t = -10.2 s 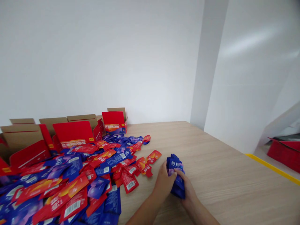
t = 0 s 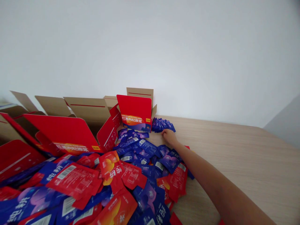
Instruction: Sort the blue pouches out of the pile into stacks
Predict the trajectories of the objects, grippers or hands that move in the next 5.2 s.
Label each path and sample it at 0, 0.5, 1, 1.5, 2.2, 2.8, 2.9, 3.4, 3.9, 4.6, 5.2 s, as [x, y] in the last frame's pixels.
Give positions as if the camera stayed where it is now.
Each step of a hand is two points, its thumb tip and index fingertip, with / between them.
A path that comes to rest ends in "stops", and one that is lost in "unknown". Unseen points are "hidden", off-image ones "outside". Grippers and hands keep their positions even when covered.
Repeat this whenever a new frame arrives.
right hand: [164, 134]/[159, 134] [170, 135]/[163, 133] [214, 194]/[199, 192] unknown

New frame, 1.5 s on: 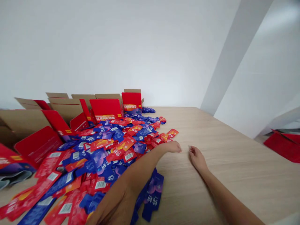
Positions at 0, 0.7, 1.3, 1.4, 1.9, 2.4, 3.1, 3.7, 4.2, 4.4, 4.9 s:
bunch of blue pouches: hidden outside [151, 211] [161, 198] [183, 165] [188, 174] [184, 156] [199, 143] [171, 152] [170, 151] [168, 149]
blue pouch: [154, 191] [154, 191] [167, 177] [176, 170] [191, 152] [191, 154] [189, 158] [189, 158] [189, 158] [189, 158] [187, 162]
red and orange pouch: hidden outside [137, 219] [151, 204] [176, 163] [184, 156] stops
red pouch with barcode: hidden hidden [118, 190] [118, 190] [118, 190] [119, 220] [130, 183] [134, 187] hidden hidden hidden
left hand: [180, 151]/[180, 154] [124, 186]/[132, 176] outside/[143, 193] [154, 215]/[153, 184] [181, 173]/[176, 154] [118, 223]/[122, 193] [160, 174]/[153, 157] [167, 169]/[167, 156] [168, 145]/[170, 149] [171, 147]/[173, 150] [173, 151]/[169, 146]
right hand: [190, 149]/[188, 145] [179, 158]/[176, 155] [160, 204]/[151, 186] [169, 194]/[160, 178] [185, 160]/[181, 153] [192, 156]/[188, 151] [189, 154]/[184, 152] [198, 145]/[200, 144] [170, 156]/[172, 163] [171, 156]/[171, 162] [183, 156]/[185, 150]

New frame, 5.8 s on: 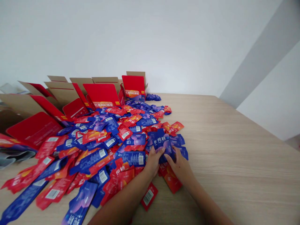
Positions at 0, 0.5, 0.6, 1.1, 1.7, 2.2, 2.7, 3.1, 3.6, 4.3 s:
bunch of blue pouches: [162, 145] [162, 147] [162, 148] [163, 150] [163, 149] [161, 149] [171, 167] [173, 165] [164, 153] [163, 152]
blue pouch: [180, 150] [179, 152] [180, 151] [189, 144] [165, 148] hidden hidden hidden hidden hidden
blue pouch: hidden hidden hidden [175, 145] [175, 145] [174, 144] [173, 152] [174, 164] hidden hidden
blue pouch: hidden hidden hidden hidden hidden hidden [170, 141] [170, 141] [174, 143] [168, 148]
left hand: [166, 148]/[163, 143] [162, 147]/[159, 144] [163, 148]/[160, 144] [168, 153]/[162, 143] [165, 149]/[162, 144] [162, 149]/[164, 145] [179, 168]/[177, 157] [179, 174]/[178, 162] [166, 152]/[165, 147] [167, 150]/[166, 146]
right hand: [167, 154]/[171, 145] [180, 153]/[177, 147] [181, 152]/[181, 143] [188, 146]/[188, 149] [169, 153]/[166, 159] [174, 146]/[173, 143] [168, 151]/[167, 146] [176, 135]/[170, 144] [176, 148]/[178, 145] [172, 146]/[173, 145]

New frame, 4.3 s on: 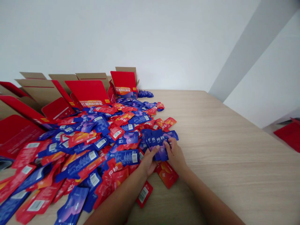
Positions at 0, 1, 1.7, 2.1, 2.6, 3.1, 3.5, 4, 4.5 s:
bunch of blue pouches: [157, 148] [156, 145] [157, 145] [164, 151] [166, 152] [165, 152] [166, 154] [162, 154] [158, 149]
blue pouch: [172, 136] [180, 141] [160, 142] [166, 149] [171, 152] [172, 153] hidden hidden hidden
blue pouch: hidden hidden hidden [156, 136] hidden hidden hidden [156, 133] [156, 129]
left hand: [160, 146]/[160, 143] [157, 152]/[155, 144] [163, 152]/[159, 145] [167, 163]/[164, 149] [171, 165]/[165, 148] [164, 151]/[161, 146] [171, 164]/[167, 148] [162, 164]/[165, 152] [160, 157]/[163, 145]
right hand: [166, 142]/[166, 141] [179, 142]/[183, 143] [165, 148]/[165, 145] [170, 142]/[170, 139] [173, 142]/[174, 139] [172, 146]/[171, 143] [172, 147]/[171, 145] [157, 129]/[158, 131] [155, 124]/[157, 126]

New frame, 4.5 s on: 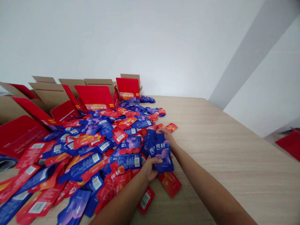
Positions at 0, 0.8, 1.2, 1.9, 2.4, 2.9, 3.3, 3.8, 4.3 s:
bunch of blue pouches: [160, 154] [159, 151] [159, 152] [161, 153] [160, 152] [158, 152] [162, 154] [162, 157] [148, 145]
blue pouch: [158, 134] [182, 159] [179, 158] [200, 185] [193, 149] [170, 152] [167, 153] [165, 157] hidden
blue pouch: [149, 145] [149, 145] [149, 145] [149, 145] [149, 145] [149, 145] [149, 145] [149, 145] [161, 150]
left hand: [163, 162]/[166, 150] [162, 159]/[164, 149] [162, 159]/[163, 149] [163, 159]/[163, 150] [162, 157]/[160, 149] [163, 154]/[160, 146] [166, 160]/[166, 152] [162, 158]/[166, 154] [144, 143]/[152, 141]
right hand: [157, 130]/[160, 132] [184, 160]/[177, 154] [182, 160]/[174, 153] [190, 166]/[188, 158] [195, 146]/[194, 145] [176, 152]/[176, 153] [173, 159]/[172, 151] [170, 162]/[169, 150] [161, 159]/[160, 149]

